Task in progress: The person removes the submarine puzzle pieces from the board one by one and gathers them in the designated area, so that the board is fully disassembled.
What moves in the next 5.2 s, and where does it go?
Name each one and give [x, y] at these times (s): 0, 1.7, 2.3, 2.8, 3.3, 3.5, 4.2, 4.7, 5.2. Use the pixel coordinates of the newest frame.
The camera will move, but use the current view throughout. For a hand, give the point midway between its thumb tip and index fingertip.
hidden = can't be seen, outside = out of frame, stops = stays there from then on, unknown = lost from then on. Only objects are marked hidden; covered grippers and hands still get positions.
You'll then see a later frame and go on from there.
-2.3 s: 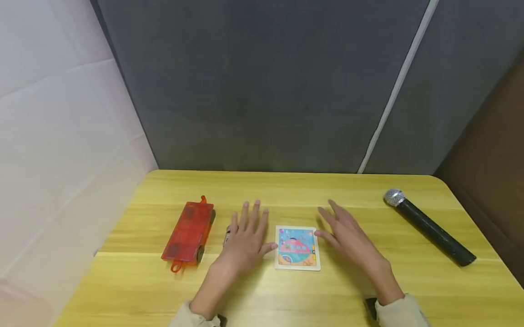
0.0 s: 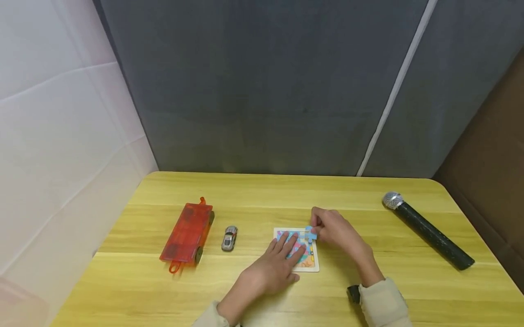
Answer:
blue corner puzzle piece: [310, 234] hidden [367, 236] stops
blue edge puzzle piece: [298, 234] [298, 234] [298, 234] [293, 236] [292, 235] [299, 235] [345, 234] stops
right hand: [302, 229] [336, 226] [291, 233] [290, 234] [286, 232] [291, 231] [337, 229] [341, 228] [341, 226]

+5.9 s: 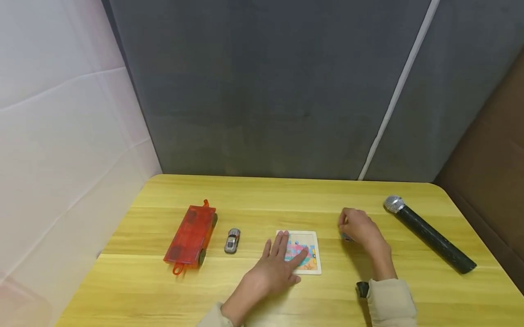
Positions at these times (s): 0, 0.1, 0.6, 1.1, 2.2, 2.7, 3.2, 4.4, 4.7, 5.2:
blue and purple corner puzzle piece: hidden hidden [285, 239] [286, 239] [286, 238] [312, 230] [331, 229] stops
left hand: [293, 261] [293, 262] [294, 263] [292, 264] [292, 263] [294, 260] [293, 260] [293, 261] [292, 261] [293, 276]
right hand: [326, 226] [306, 226] [280, 236] [279, 235] [277, 234] [304, 224] [321, 224] [299, 254] stops

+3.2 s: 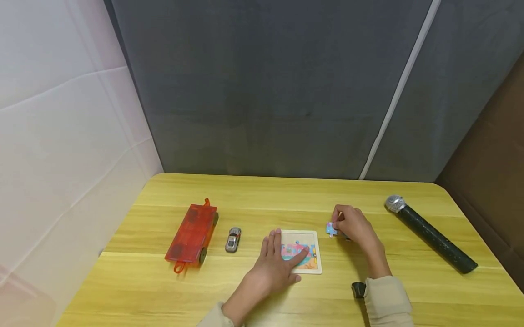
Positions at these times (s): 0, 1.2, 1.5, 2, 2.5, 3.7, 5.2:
pink and blue edge puzzle piece: [313, 252] [313, 252] [313, 252] [310, 251] [310, 250] [335, 249] [379, 257]
left hand: [294, 260] [293, 260] [292, 260] [293, 275] stops
right hand: [321, 224] [300, 253] [300, 252] [301, 251] [300, 248] [326, 243] [369, 246]

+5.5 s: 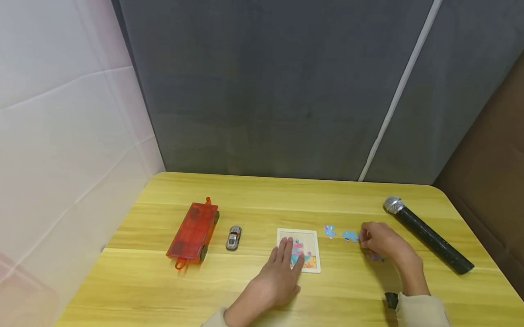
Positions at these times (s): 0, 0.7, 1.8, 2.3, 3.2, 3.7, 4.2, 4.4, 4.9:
pink center puzzle piece: [298, 247] [297, 248] [298, 245] [324, 247] [355, 253] stops

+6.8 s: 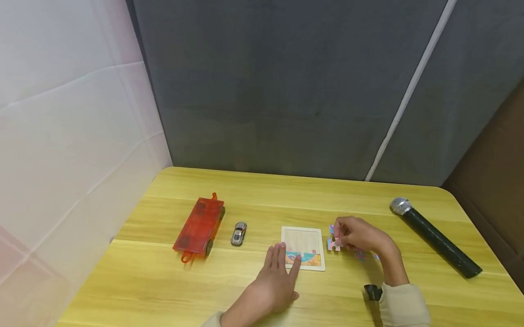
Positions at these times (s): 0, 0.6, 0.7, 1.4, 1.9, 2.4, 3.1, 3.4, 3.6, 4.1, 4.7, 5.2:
orange corner puzzle piece: [314, 260] [314, 260] [314, 260] [314, 260] [314, 260] [315, 261] [315, 261] [314, 261] [314, 261] [364, 269] [393, 278] [390, 273]
right hand: [324, 240] [327, 240] [326, 239] [326, 238] [300, 256] [301, 256] [301, 255] [302, 252] [304, 251] [349, 259] [378, 264] [377, 263]

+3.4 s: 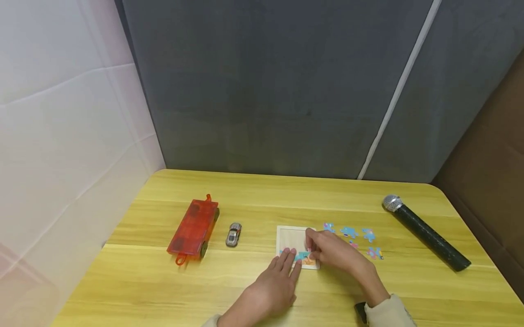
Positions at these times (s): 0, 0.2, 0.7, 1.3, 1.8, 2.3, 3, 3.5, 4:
orange corner puzzle piece: [309, 260] [309, 259] [358, 265] [386, 274] [383, 269] stops
blue and orange edge puzzle piece: [300, 257] [300, 257] [300, 257] [300, 257] [300, 257] [300, 257] [296, 256] [305, 246] [344, 267]
right hand: [297, 251] [299, 250] [343, 256] [372, 261] [371, 259] [331, 246] [289, 252] [297, 245] [333, 259]

